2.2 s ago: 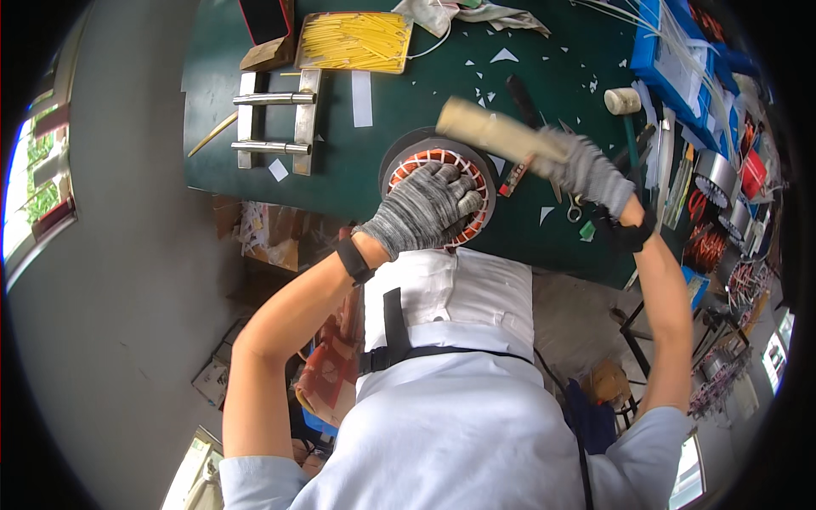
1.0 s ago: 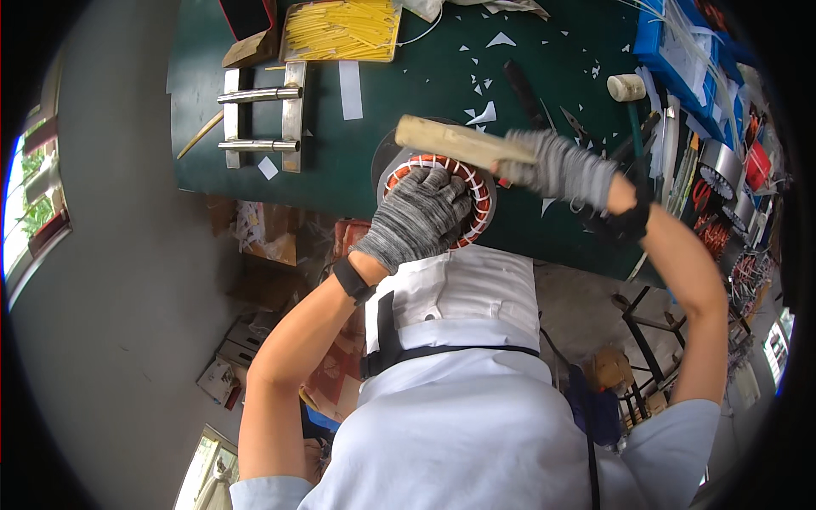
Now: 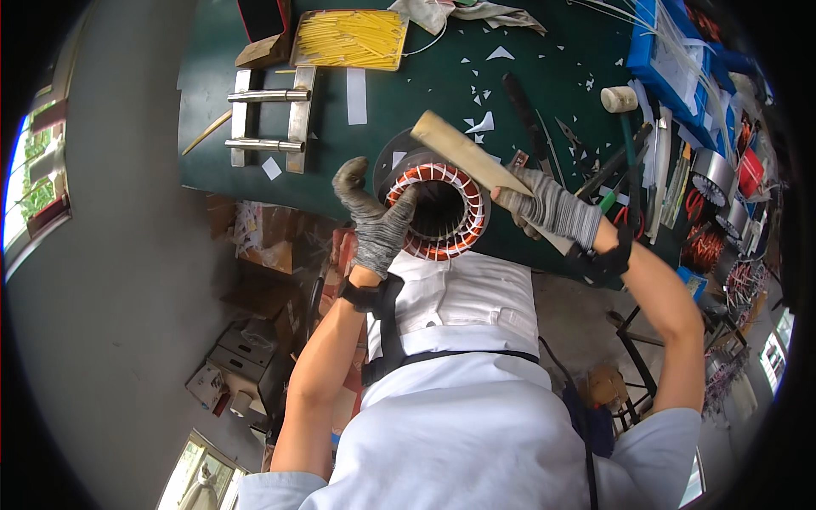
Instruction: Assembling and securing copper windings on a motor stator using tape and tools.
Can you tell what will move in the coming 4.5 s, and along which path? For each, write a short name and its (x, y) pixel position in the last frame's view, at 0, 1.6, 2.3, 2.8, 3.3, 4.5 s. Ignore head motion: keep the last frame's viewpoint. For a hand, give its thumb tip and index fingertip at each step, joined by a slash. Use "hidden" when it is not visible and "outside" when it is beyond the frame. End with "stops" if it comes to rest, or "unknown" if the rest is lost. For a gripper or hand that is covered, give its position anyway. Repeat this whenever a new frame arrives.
motor stator with copper windings: (436, 208) (439, 194) (432, 188) (431, 188) (436, 182) (449, 181)
wooden stick: (495, 178) (513, 198) (542, 201) (576, 141) (588, 157) (588, 157)
white mallet with green handle: (625, 124) (625, 124) (625, 124) (625, 124) (638, 113) (479, 222)
left hand: (411, 187)/(358, 161) (411, 192)/(390, 158) (409, 183)/(378, 150) (398, 180)/(393, 152) (387, 195)/(356, 164) (466, 235)/(388, 160)
right hand: (493, 181)/(497, 189) (525, 182)/(514, 189) (532, 199)/(536, 187) (564, 134)/(583, 124) (648, 161)/(656, 147) (544, 257)/(552, 251)

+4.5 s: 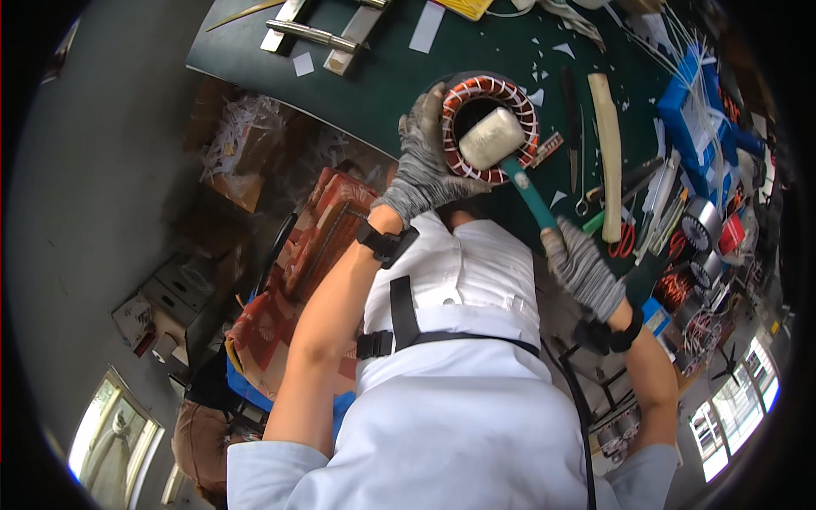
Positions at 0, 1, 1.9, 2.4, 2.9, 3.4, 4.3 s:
motor stator with copper windings: (488, 127) (478, 128) (473, 134) (480, 133) (478, 134) (478, 134) (452, 90)
wooden stick: (609, 153) (604, 145) (538, 153) (590, 140) (597, 166) (606, 157) (608, 165)
white mallet with green handle: (514, 171) (651, 158) stops
left hand: (488, 188)/(441, 83) (450, 132)/(457, 97) (449, 126)/(460, 113) (458, 116)/(472, 112) (334, 181)/(345, 161) (426, 181)/(440, 163) (475, 86)/(455, 62)
right hand: (564, 225)/(570, 222) (591, 160)/(609, 145) (549, 183)/(551, 155) (567, 180)/(573, 165) (583, 193)/(600, 180) (596, 166)/(613, 158) (511, 112)/(484, 107)

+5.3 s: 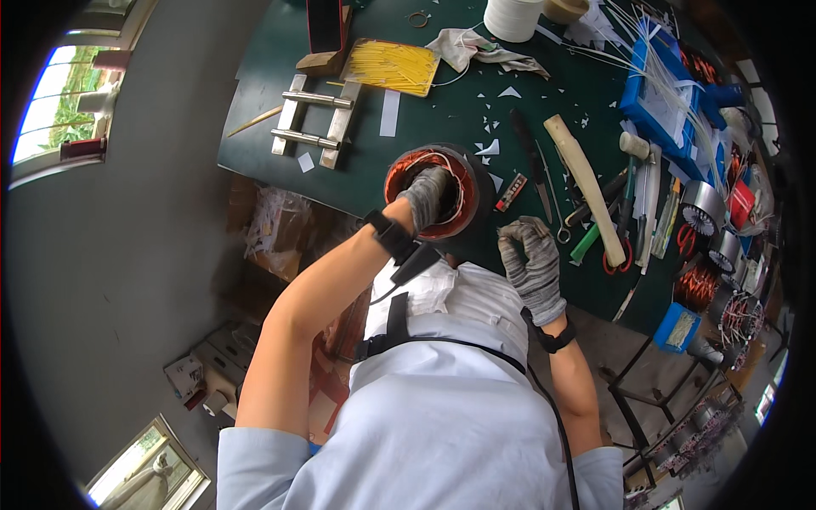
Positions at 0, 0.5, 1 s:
left hand: (434, 192)/(434, 189) (284, 191)/(322, 147) (420, 173)/(417, 155)
right hand: (503, 241)/(506, 233) (485, 145)/(487, 143) (450, 167)/(457, 149)

